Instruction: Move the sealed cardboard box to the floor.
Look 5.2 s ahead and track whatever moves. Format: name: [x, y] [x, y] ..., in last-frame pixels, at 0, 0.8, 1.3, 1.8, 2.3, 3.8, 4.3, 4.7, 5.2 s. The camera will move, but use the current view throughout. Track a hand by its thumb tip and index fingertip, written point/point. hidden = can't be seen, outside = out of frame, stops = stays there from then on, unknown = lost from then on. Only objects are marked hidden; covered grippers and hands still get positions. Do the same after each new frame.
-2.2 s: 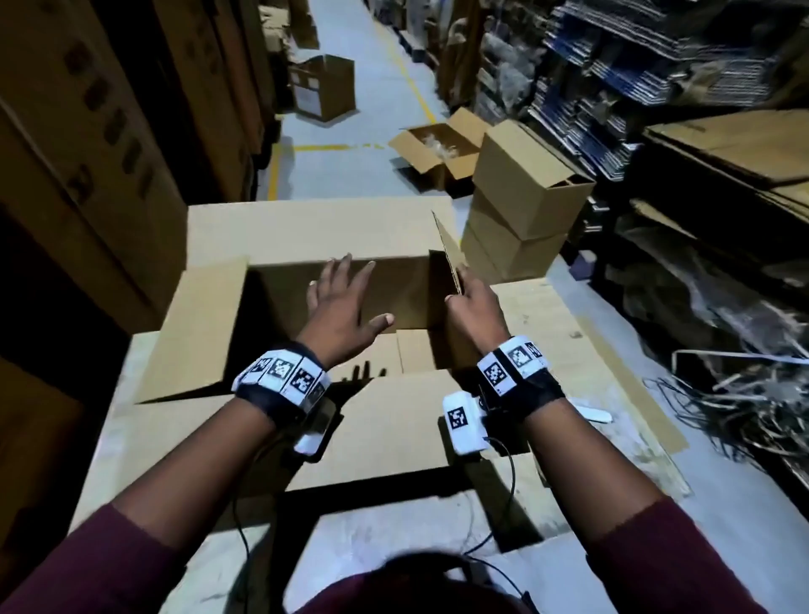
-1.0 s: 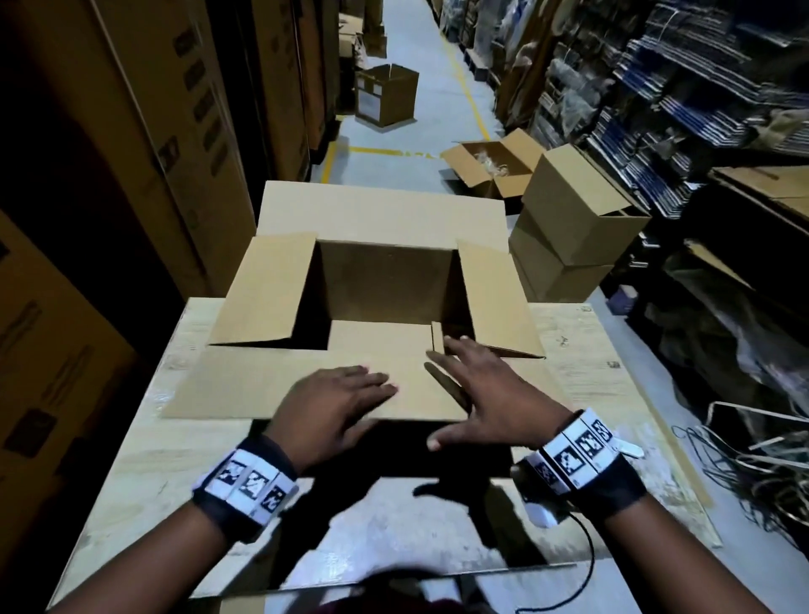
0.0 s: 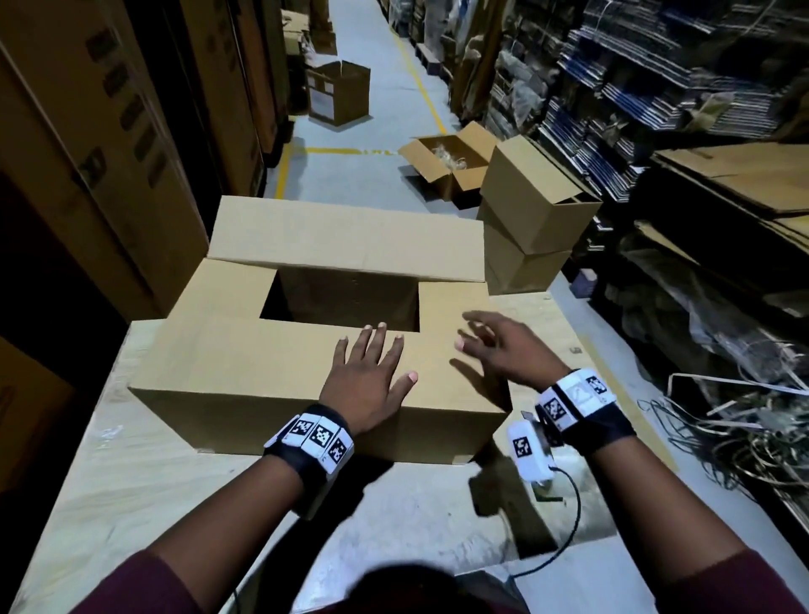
sealed brown cardboard box: [339, 335] [357, 343] [388, 319] [389, 314] [403, 310] outside [790, 121] [675, 82] [599, 113]
left hand: [412, 373]/[400, 337] [459, 382]/[429, 348] [492, 399]/[494, 362] [389, 418]/[375, 379] [398, 388]/[385, 344] outside [792, 140]/[788, 112] [662, 106]/[668, 78] [591, 141]/[596, 124]
right hand: [458, 344]/[463, 315] [475, 307]/[466, 295] [479, 312]/[469, 298] [461, 404]/[451, 346] [461, 373]/[458, 320] outside [796, 153]/outside [686, 110]/[696, 82] [616, 144]/[620, 127]

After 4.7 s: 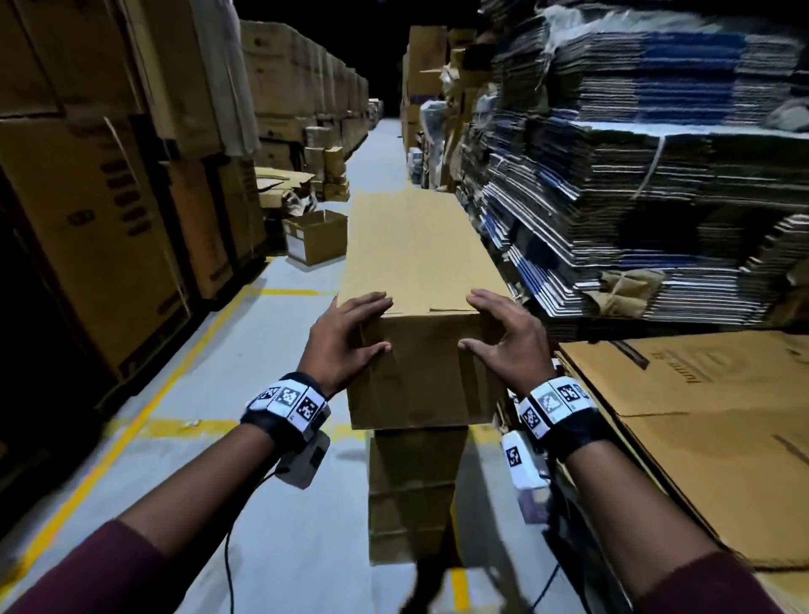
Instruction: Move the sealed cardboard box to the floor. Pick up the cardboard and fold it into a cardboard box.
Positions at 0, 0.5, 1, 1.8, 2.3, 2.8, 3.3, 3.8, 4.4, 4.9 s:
sealed brown cardboard box: [417, 304] [419, 345] [416, 355] [408, 327] stops
left hand: [391, 348]/[391, 300] [393, 354]/[400, 328] [394, 376]/[399, 353] [464, 527]/[444, 473] outside outside outside outside outside outside
right hand: [462, 348]/[469, 300] [442, 357]/[448, 331] [446, 374]/[448, 346] [533, 519]/[549, 466] outside outside outside outside outside outside

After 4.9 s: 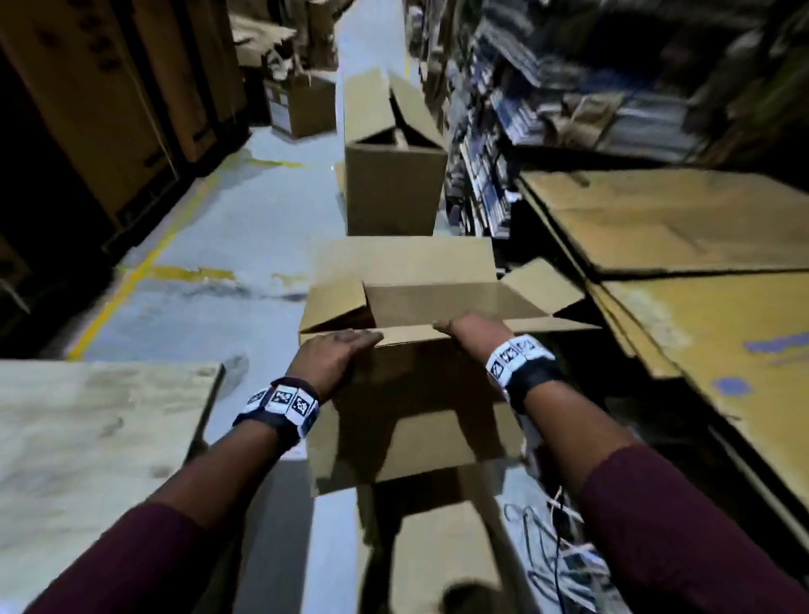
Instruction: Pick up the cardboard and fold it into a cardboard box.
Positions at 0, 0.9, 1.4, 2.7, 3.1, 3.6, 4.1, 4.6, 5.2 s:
foldable brown cardboard box: [417, 361] outside hidden outside outside outside outside outside outside
left hand: [342, 360]/[381, 334] outside outside outside outside outside outside outside outside
right hand: [461, 340]/[440, 327] [37, 87]/outside outside outside outside outside outside outside outside

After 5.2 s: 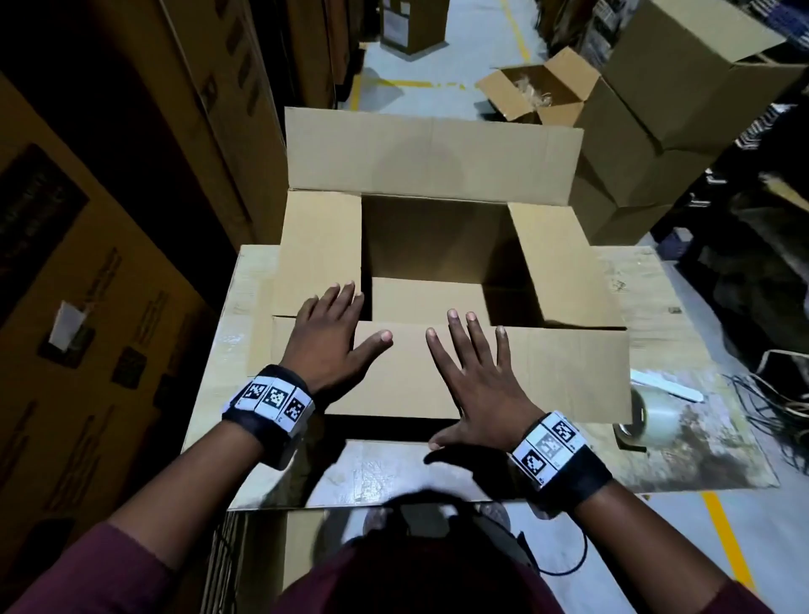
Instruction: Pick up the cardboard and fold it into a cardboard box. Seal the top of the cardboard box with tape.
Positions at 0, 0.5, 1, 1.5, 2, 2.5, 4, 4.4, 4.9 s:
foldable brown cardboard box: [436, 279] [433, 285] [433, 301] [444, 297] [448, 302] [451, 314] [411, 312] [434, 318] [434, 318]
roll of clear tape: [648, 418] [648, 418] [648, 418] [648, 418] [648, 418] [648, 418] [648, 418] [646, 411] [677, 399]
left hand: [389, 335]/[363, 296] [407, 301]/[378, 296] [458, 368]/[446, 314] [492, 388]/[482, 308] [505, 379]/[489, 302] [534, 313]/[522, 300] [536, 292]/[534, 256] [729, 343]/[724, 343] [637, 382]/[670, 421]
right hand: [430, 443]/[433, 332] [460, 318]/[507, 320] [460, 347]/[471, 298] [626, 185]/[644, 202] [656, 170]/[610, 199] [586, 316]/[570, 282] [587, 305]/[603, 286] [637, 392]/[686, 384] [682, 415]/[694, 393]

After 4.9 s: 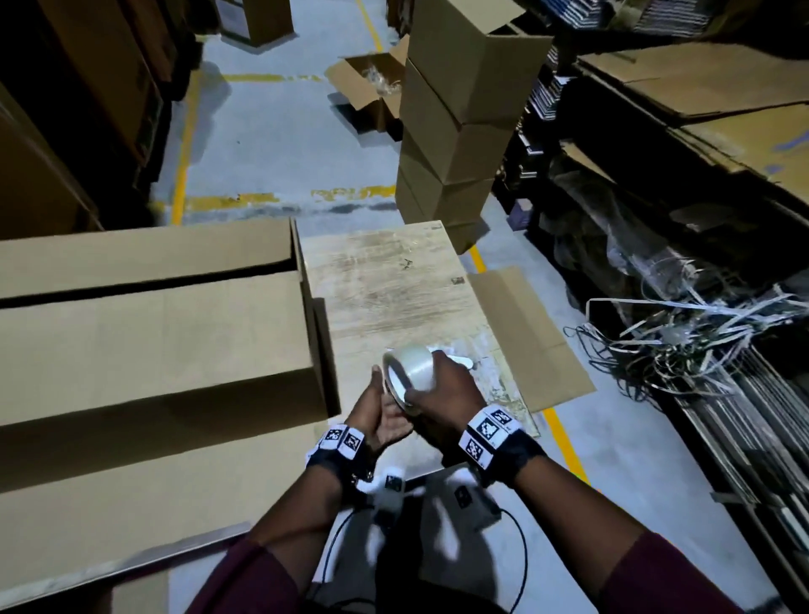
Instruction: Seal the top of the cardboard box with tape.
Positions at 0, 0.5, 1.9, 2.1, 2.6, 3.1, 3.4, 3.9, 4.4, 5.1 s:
roll of clear tape: [411, 376] [488, 357] outside outside outside outside outside outside [172, 251] [322, 289]
left hand: [379, 366]/[414, 400] [430, 337]/[430, 341] outside outside outside outside outside outside outside outside
right hand: [406, 394]/[424, 367] [492, 375]/[498, 345] outside outside outside outside outside [17, 264]/[58, 275] [145, 214]/[216, 237] [298, 243]/[340, 268]

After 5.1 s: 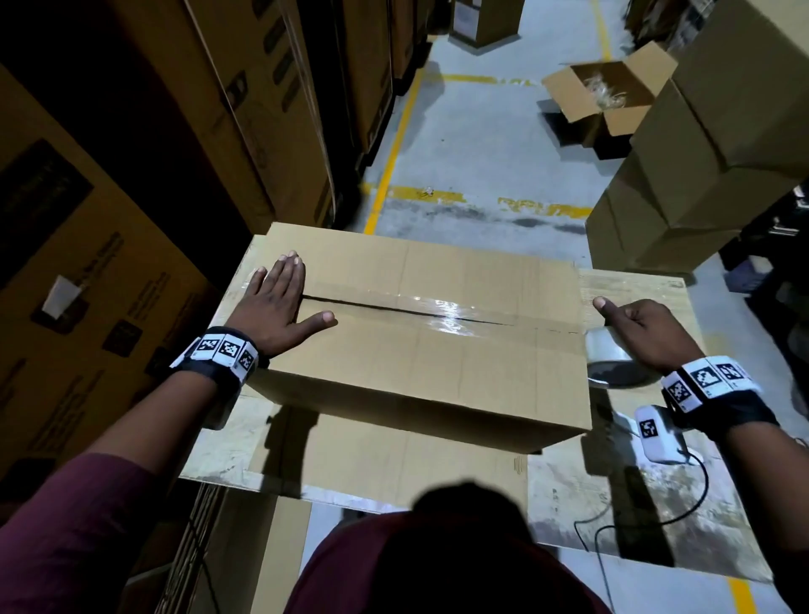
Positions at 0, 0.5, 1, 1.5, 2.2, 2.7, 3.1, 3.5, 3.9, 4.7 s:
roll of clear tape: [617, 356] [617, 347] [613, 350] [613, 350] [612, 350] [598, 366] [598, 366] [598, 366] [597, 359] [645, 346]
white utility knife: [660, 441] [660, 441] [660, 441] [660, 441] hidden hidden [632, 425] [650, 368] [668, 363] [676, 380]
left hand: [329, 314]/[298, 263] [330, 314]/[299, 263] [441, 364]/[423, 301] [540, 399]/[529, 332] [568, 324]/[541, 254] [558, 327]/[535, 258] [562, 330]/[569, 286] [592, 322]/[603, 306] [599, 335]/[594, 321] [641, 337]/[625, 340]
right hand: [594, 299]/[636, 337] [600, 293]/[638, 329] [599, 294]/[627, 332] [618, 295]/[611, 316] [611, 343]/[605, 342] [626, 360]/[606, 386] [659, 469]/[668, 457] [651, 372]/[634, 396] [620, 347]/[641, 375] [719, 399]/[689, 412]

